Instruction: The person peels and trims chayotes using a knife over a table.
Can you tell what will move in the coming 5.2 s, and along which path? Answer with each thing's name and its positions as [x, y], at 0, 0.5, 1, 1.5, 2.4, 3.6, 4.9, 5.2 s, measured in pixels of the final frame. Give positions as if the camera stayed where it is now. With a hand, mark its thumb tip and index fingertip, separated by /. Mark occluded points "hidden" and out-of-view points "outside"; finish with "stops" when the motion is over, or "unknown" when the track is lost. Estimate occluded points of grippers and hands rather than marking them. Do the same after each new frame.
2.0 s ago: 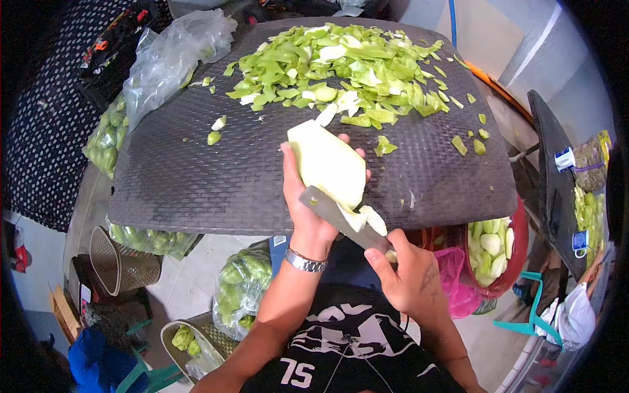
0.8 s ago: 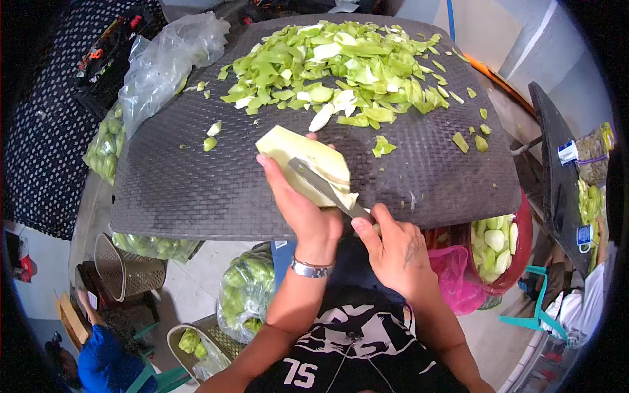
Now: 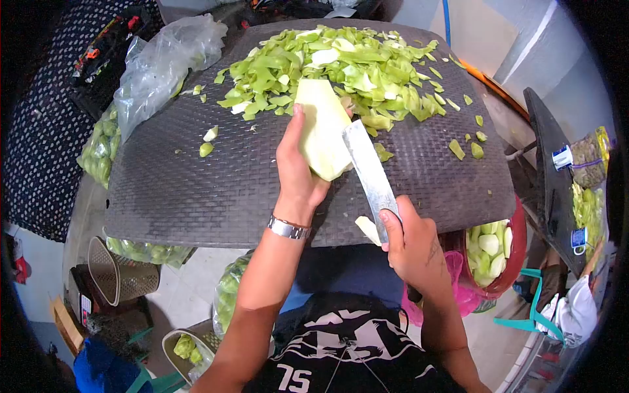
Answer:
large kitchen knife: [377, 192] [368, 205] [373, 205] [372, 230] [406, 180] [419, 178] stops
peeled pale chayote half: [323, 128] [325, 134] [333, 143] [323, 150] [320, 175] [337, 214] [330, 248] [306, 237]
left hand: [297, 107]/[329, 97] [297, 110]/[336, 106] [302, 117]/[344, 113] [293, 130]/[335, 126] [316, 161]/[324, 153] [314, 175]/[344, 181] [334, 261]/[318, 193] [311, 244]/[307, 210]
right hand: [388, 212]/[393, 218] [369, 222]/[375, 227] [378, 201]/[368, 218] [375, 240]/[378, 248] [411, 197]/[420, 197] [352, 135]/[370, 119] [348, 153]/[350, 133] [364, 222]/[367, 202]

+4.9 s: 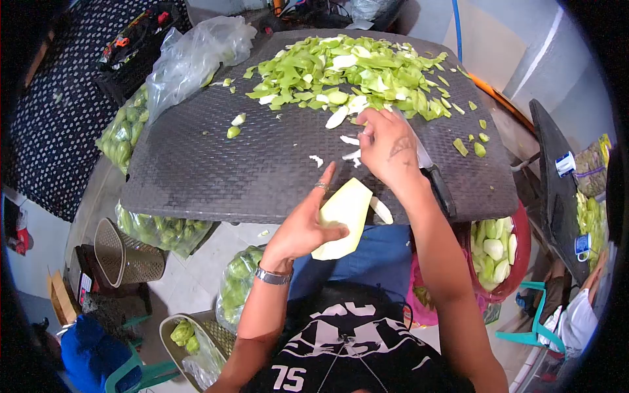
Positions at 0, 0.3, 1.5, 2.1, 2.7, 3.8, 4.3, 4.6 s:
large kitchen knife: [428, 165] [428, 165] [428, 165] [428, 165] [428, 165] [419, 152] stops
peeled pale chayote half: [343, 218] [322, 209] hidden hidden hidden hidden hidden hidden
whole green chayote: hidden hidden hidden hidden hidden hidden [250, 215] [280, 120]
white chayote core slice: [381, 209] [378, 208] [359, 119] stops
left hand: [346, 231]/[335, 168] [326, 213]/[323, 186] [251, 315]/[256, 314] [267, 317]/[268, 315] [275, 311]/[269, 309] [265, 331]/[263, 327] [201, 204]/[270, 205] [255, 103]/[290, 91]
right hand: [362, 136]/[365, 119] [375, 200]/[378, 180] [515, 248]/[512, 247] [488, 203]/[489, 201] [462, 175]/[463, 174] [429, 186]/[445, 174] stops

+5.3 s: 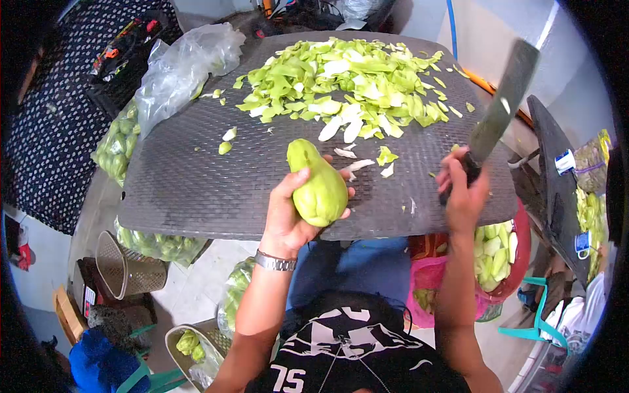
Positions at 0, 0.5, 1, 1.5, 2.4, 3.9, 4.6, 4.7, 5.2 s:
large kitchen knife: [491, 128] [438, 104] [414, 184] [351, 235] [399, 141] [368, 192] [381, 141] [366, 169] [375, 192]
whole green chayote: [316, 185] [328, 196] [345, 187] [355, 193] [337, 171] [345, 183] [326, 186] [333, 195] [343, 200]
left hand: [298, 167]/[333, 163] [330, 204]/[348, 177] [365, 213]/[346, 173] [368, 210]/[347, 174] [309, 163]/[332, 151] [368, 210]/[335, 164] [331, 183]/[339, 169] [346, 200]/[339, 170] [367, 229]/[334, 174]
right hand: [454, 158]/[451, 158] [422, 127]/[429, 148] [399, 185]/[411, 190] [390, 207]/[403, 205] [402, 179]/[406, 195] [399, 197]/[406, 181] [409, 172]/[418, 169] [395, 191]/[403, 183] [407, 192]/[414, 181]

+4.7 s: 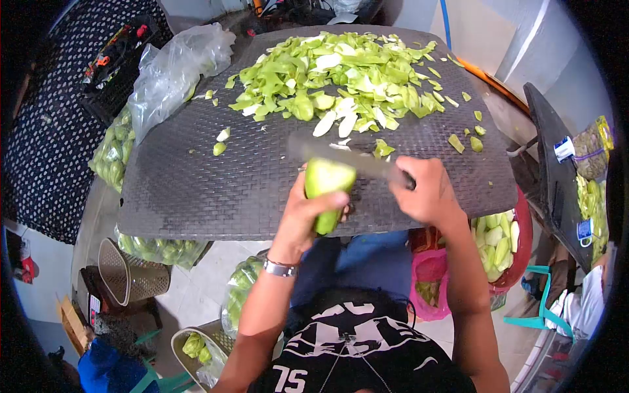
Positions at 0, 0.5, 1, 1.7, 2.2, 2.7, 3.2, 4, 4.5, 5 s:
large kitchen knife: [362, 163] [373, 186] [420, 151] [347, 218] [407, 137] [341, 209] [345, 206] [394, 155] [389, 177] [344, 222]
whole green chayote: [328, 192] [338, 196] [297, 199] [343, 182] [344, 198] [344, 183] [347, 200] [325, 184] [358, 195] [352, 181]
left hand: [342, 196]/[334, 165] [365, 225]/[328, 170] [276, 216]/[323, 166] [357, 198]/[338, 169] [368, 233]/[345, 187] [357, 226]/[339, 182] [361, 241]/[350, 199] [273, 180]/[310, 153] [339, 192]/[361, 184] [315, 192]/[355, 186]
right hand: [392, 185]/[401, 176] [405, 185]/[411, 174] [427, 165]/[434, 166] [397, 218]/[409, 204] [428, 165]/[433, 161] [391, 202]/[398, 193] [394, 197]/[400, 189] [398, 177]/[411, 195] [369, 176]/[378, 181] [363, 238]/[406, 216]

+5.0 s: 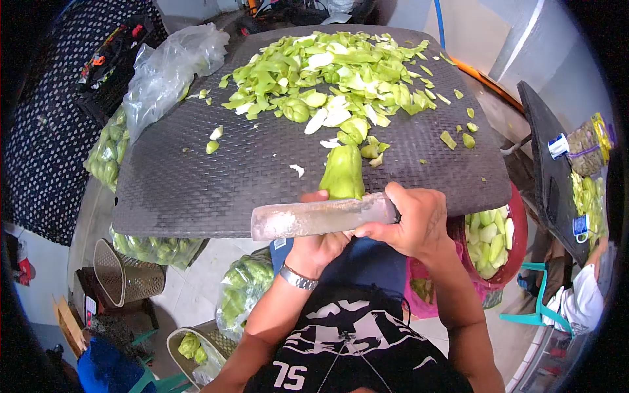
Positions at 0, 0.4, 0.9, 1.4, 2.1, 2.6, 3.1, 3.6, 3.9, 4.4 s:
large kitchen knife: [334, 216] [336, 219] [369, 173] [337, 205] [341, 202] [356, 178] [340, 163] [319, 217] stops
whole green chayote: [343, 177] [340, 178] [338, 213] [326, 184] [337, 193] [338, 215] [316, 183] [322, 177] stops
left hand: [306, 188]/[346, 181] [302, 191]/[340, 186] [311, 209]/[357, 196] [300, 172]/[330, 169] [306, 185]/[341, 180] [308, 193]/[353, 184] [289, 159]/[320, 159] [300, 165]/[328, 162] [300, 166]/[327, 163] [296, 162]/[328, 154]
right hand: [354, 232]/[397, 211] [356, 234]/[395, 212] [384, 189]/[416, 181] [360, 226]/[395, 211] [360, 223]/[396, 210] [371, 189]/[406, 183] [365, 189]/[392, 190] [340, 235]/[374, 208] [342, 231]/[378, 208] [343, 234]/[381, 214]

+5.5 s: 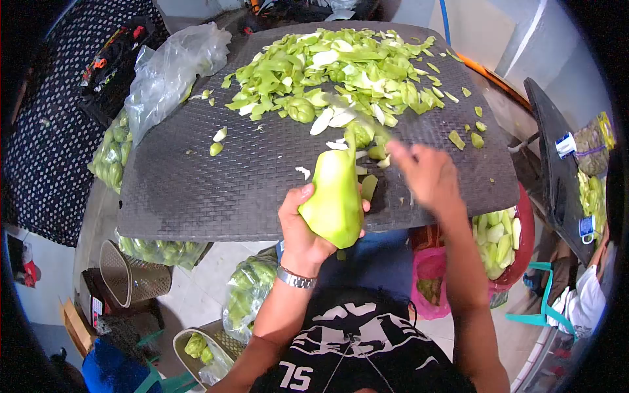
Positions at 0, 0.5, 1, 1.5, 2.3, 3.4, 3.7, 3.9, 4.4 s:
large kitchen knife: [369, 125] [328, 212] [366, 157] [334, 202] [318, 228] [393, 133] [318, 227] [321, 234] [345, 205]
whole green chayote: [333, 198] [314, 181] [318, 199] [316, 189] [319, 186] [315, 188] [325, 186] [329, 187] [328, 192]
left hand: [300, 180]/[347, 168] [287, 170]/[321, 160] [293, 179]/[327, 172] [285, 175]/[310, 167] [289, 177]/[319, 170] [294, 170]/[320, 160] [298, 172]/[336, 163] [299, 175]/[337, 166] [296, 180]/[332, 167]
right hand: [387, 153]/[412, 166] [351, 234]/[387, 215] [382, 191]/[412, 192] [357, 224]/[392, 210] [340, 250]/[382, 229] [406, 168]/[407, 207] [343, 251]/[385, 231] [346, 253]/[387, 227] [368, 225]/[405, 205]

